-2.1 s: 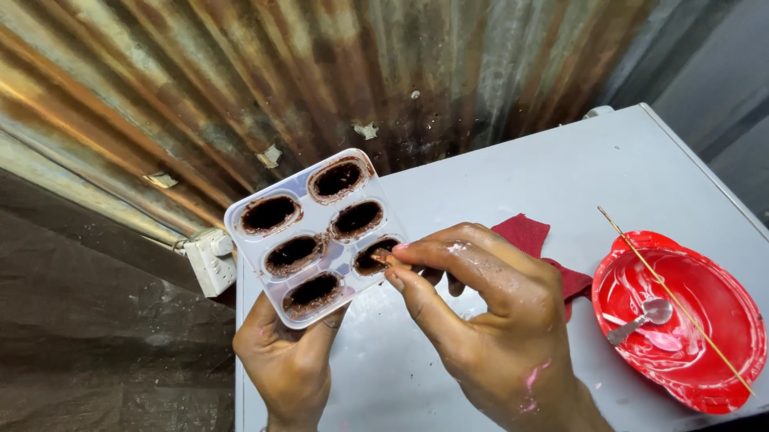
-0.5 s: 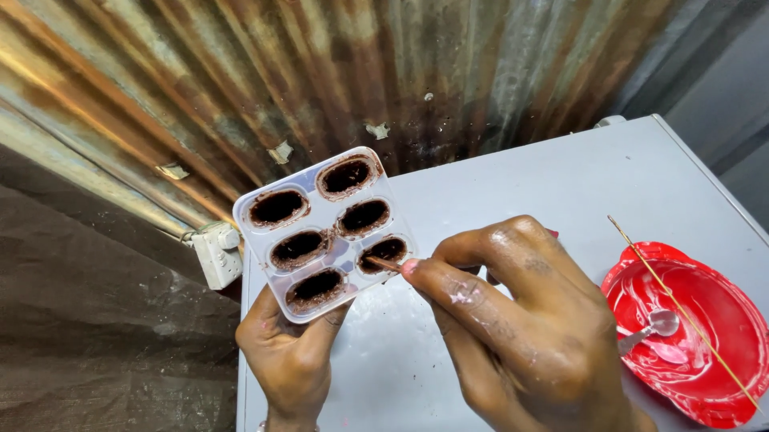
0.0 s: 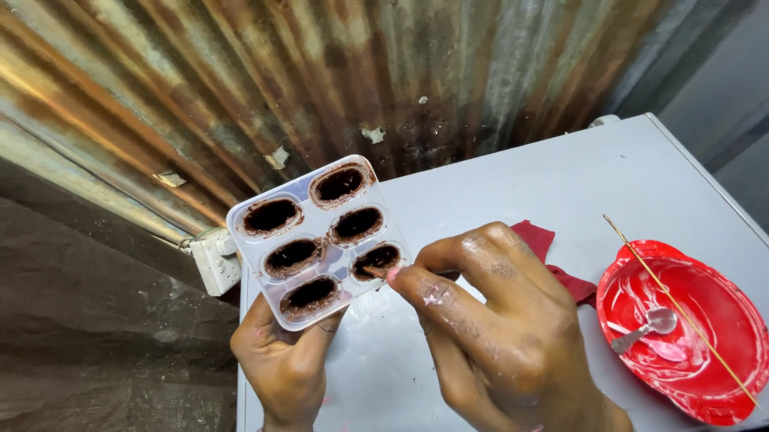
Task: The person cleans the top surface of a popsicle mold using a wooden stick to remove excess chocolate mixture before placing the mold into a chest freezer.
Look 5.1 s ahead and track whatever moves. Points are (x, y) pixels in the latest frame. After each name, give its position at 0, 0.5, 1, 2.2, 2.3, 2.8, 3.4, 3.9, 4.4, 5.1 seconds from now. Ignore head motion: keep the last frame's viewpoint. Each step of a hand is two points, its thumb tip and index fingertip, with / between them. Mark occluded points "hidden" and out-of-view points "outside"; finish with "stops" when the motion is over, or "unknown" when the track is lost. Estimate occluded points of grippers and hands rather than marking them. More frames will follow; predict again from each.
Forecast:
clear plastic popsicle mold: (320, 241) (327, 240) (322, 242) (316, 244) (321, 243) (330, 250) (328, 240) (320, 241) (313, 242) (390, 278)
wooden popsicle stick: (379, 272) (384, 262) (379, 261) (396, 267) (395, 264) (394, 277) (390, 277) (415, 279) (442, 268) (495, 276)
left hand: (344, 294)/(317, 261) (344, 297)/(326, 263) (343, 294)/(321, 263) (338, 295)/(310, 260) (341, 295)/(314, 264) (335, 296)/(319, 262) (328, 292)/(316, 259) (326, 294)/(314, 259) (323, 294)/(312, 264) (382, 315)/(359, 287)
right hand: (419, 276)/(396, 276) (420, 272)/(397, 265) (408, 274)/(389, 263) (420, 276)/(416, 277) (420, 274)/(413, 272) (424, 282)/(413, 288) (426, 287)/(423, 296) (482, 287)/(465, 305) (502, 278)/(485, 281) (558, 291)/(547, 277)

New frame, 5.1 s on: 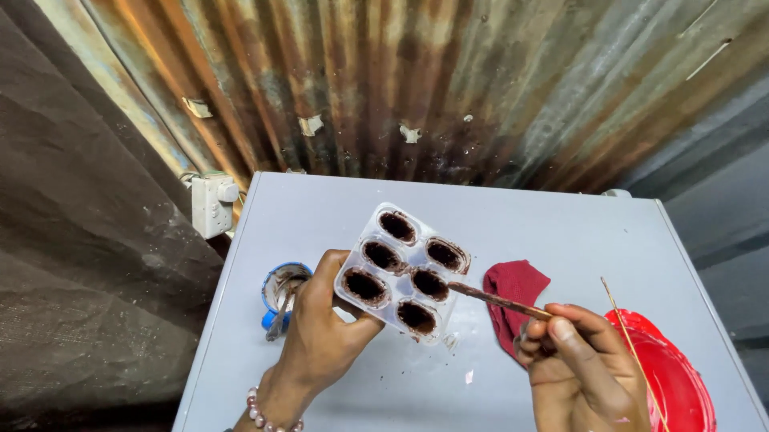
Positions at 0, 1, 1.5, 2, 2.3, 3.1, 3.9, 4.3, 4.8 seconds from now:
clear plastic popsicle mold: (402, 272) (439, 338) (420, 325) (408, 319) (409, 316) (418, 323) stops
wooden popsicle stick: (501, 301) (483, 306) (466, 316) (439, 334) (446, 329) (411, 302) (408, 303) (411, 308) (415, 313)
left hand: (384, 305)/(370, 272) (425, 337)/(419, 321) (386, 319)/(391, 287) (392, 357)/(371, 327) (394, 350)/(369, 314) (392, 339)/(397, 286) (388, 329)/(401, 285) (395, 322)/(398, 284) (390, 319)/(393, 281)
right hand: (557, 332)/(551, 316) (505, 338)/(506, 323) (487, 344)/(487, 329) (474, 358)/(470, 343) (481, 350)/(476, 338) (428, 312)/(422, 305) (415, 319)/(408, 305) (423, 325)/(415, 315) (440, 339)/(430, 322)

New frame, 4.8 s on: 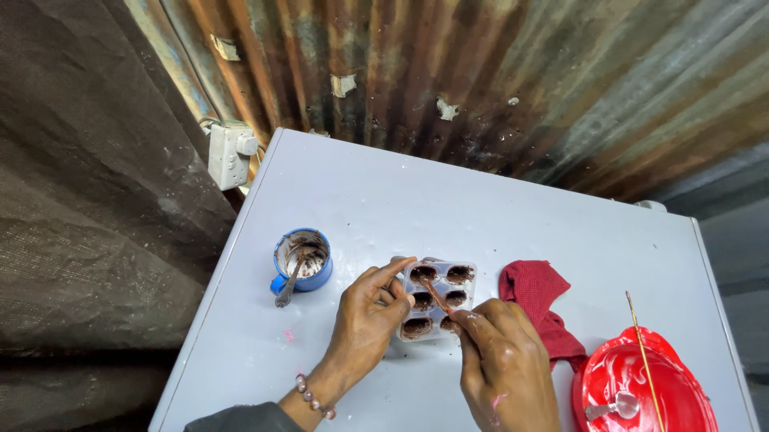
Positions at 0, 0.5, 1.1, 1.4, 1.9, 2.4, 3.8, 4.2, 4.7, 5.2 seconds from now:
wooden popsicle stick: (437, 296) (458, 295) (436, 285) (427, 280) (425, 281) (428, 288) (467, 301) (464, 299) (457, 304) (449, 310)
left hand: (408, 298)/(416, 260) (402, 294)/(408, 257) (407, 297)/(416, 260) (409, 299)/(419, 261) (411, 294)/(418, 259) (408, 293)/(414, 257) (411, 303)/(414, 266) (409, 310)/(418, 271) stops
right hand: (461, 327)/(452, 308) (489, 320)/(483, 309) (461, 305)/(457, 298) (445, 298)/(437, 281) (442, 302)/(432, 282) (457, 324)/(440, 304) (502, 322)/(495, 316) (496, 320)/(488, 308) (494, 321)/(482, 316) (483, 325)/(474, 322)

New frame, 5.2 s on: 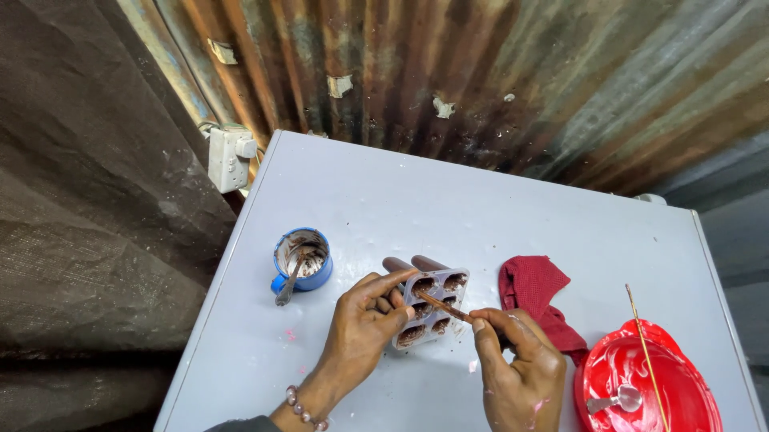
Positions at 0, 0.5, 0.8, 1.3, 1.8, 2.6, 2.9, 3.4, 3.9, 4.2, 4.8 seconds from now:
clear plastic popsicle mold: (431, 305) (428, 301) (427, 300) (424, 301) (419, 301) (417, 298) (418, 294) (414, 297) (414, 294) (429, 294) (443, 308)
wooden popsicle stick: (446, 307) (458, 301) (434, 291) (420, 281) (416, 278) (415, 273) (415, 273) (409, 277) (422, 289) (443, 295) (462, 341)
left hand: (409, 311)/(417, 272) (406, 307)/(411, 267) (403, 305)/(409, 266) (401, 304)/(406, 266) (397, 300)/(404, 262) (397, 299)/(403, 263) (394, 297)/(399, 259) (393, 302)/(400, 264) (391, 308)/(388, 270) (404, 338)/(389, 303) (411, 325)/(410, 291)
right hand: (480, 321)/(471, 318) (497, 322)/(493, 313) (460, 318)/(455, 299) (438, 298)/(430, 285) (435, 296)/(421, 279) (434, 296)/(419, 278) (431, 293)/(424, 277) (422, 294)/(415, 280) (451, 304)/(442, 294) (479, 307)/(473, 301) (500, 348)/(491, 344)

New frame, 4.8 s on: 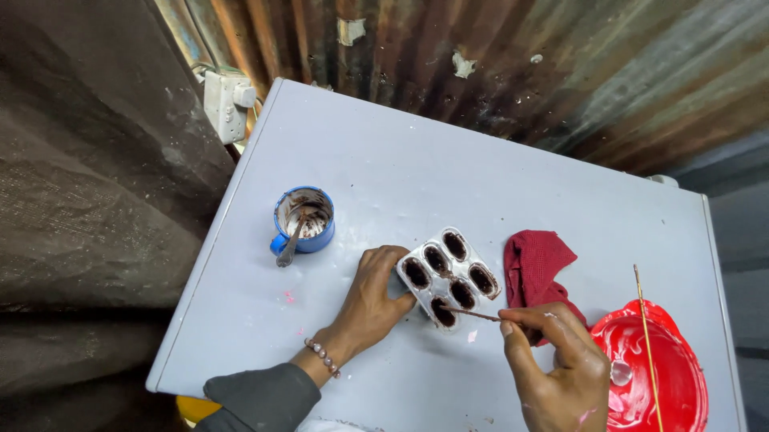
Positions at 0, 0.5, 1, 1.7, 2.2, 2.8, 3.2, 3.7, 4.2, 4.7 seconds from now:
clear plastic popsicle mold: (448, 278) (444, 272) (433, 269) (436, 275) (437, 278) (433, 275) (431, 276) (429, 275) stops
wooden popsicle stick: (471, 313) (475, 325) (469, 317) (451, 310) (444, 312) (452, 311) (447, 312) (450, 309) (448, 306) (443, 305)
left hand: (415, 294)/(416, 260) (411, 285)/(414, 264) (399, 295)/(407, 284) (399, 296)/(409, 287) (406, 300)/(412, 286) (399, 298)/(410, 283) stops
right hand: (511, 322)/(502, 318) (507, 342)/(503, 332) (497, 338)/(494, 329) (460, 325)/(456, 314) (456, 328)/(452, 313) (464, 329)/(459, 318) (459, 332)/(456, 318) (461, 328)/(458, 317) (459, 322)/(455, 308) (460, 325)/(455, 308)

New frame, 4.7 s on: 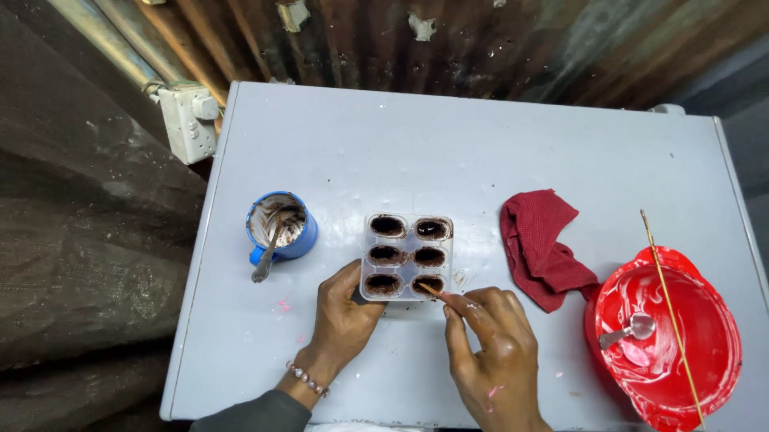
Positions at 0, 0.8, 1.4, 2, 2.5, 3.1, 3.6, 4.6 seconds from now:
wooden popsicle stick: (430, 290) (430, 292) (451, 308) (463, 294) (496, 289) (443, 251) (297, 222) hidden
blue plastic mug: (282, 226) (282, 226) (282, 226) (282, 226) (282, 226) (282, 226) (282, 226) (409, 226)
chocolate-coated metal spoon: (269, 251) (269, 251) (269, 251) (269, 251) (269, 251) (269, 251) (269, 251) (367, 268)
left hand: (387, 287)/(397, 268) (401, 290)/(394, 279) (402, 287)/(392, 281) (403, 290)/(397, 279) (384, 290)/(390, 268) (371, 286)/(352, 262) (265, 283)/(243, 297) (390, 281)/(382, 263)
right hand: (451, 308)/(443, 292) (448, 313)/(438, 296) (484, 328)/(474, 314) (503, 305)/(492, 296) (544, 308)/(543, 295) (467, 291)/(470, 267) (324, 241)/(336, 222) outside/(510, 426)

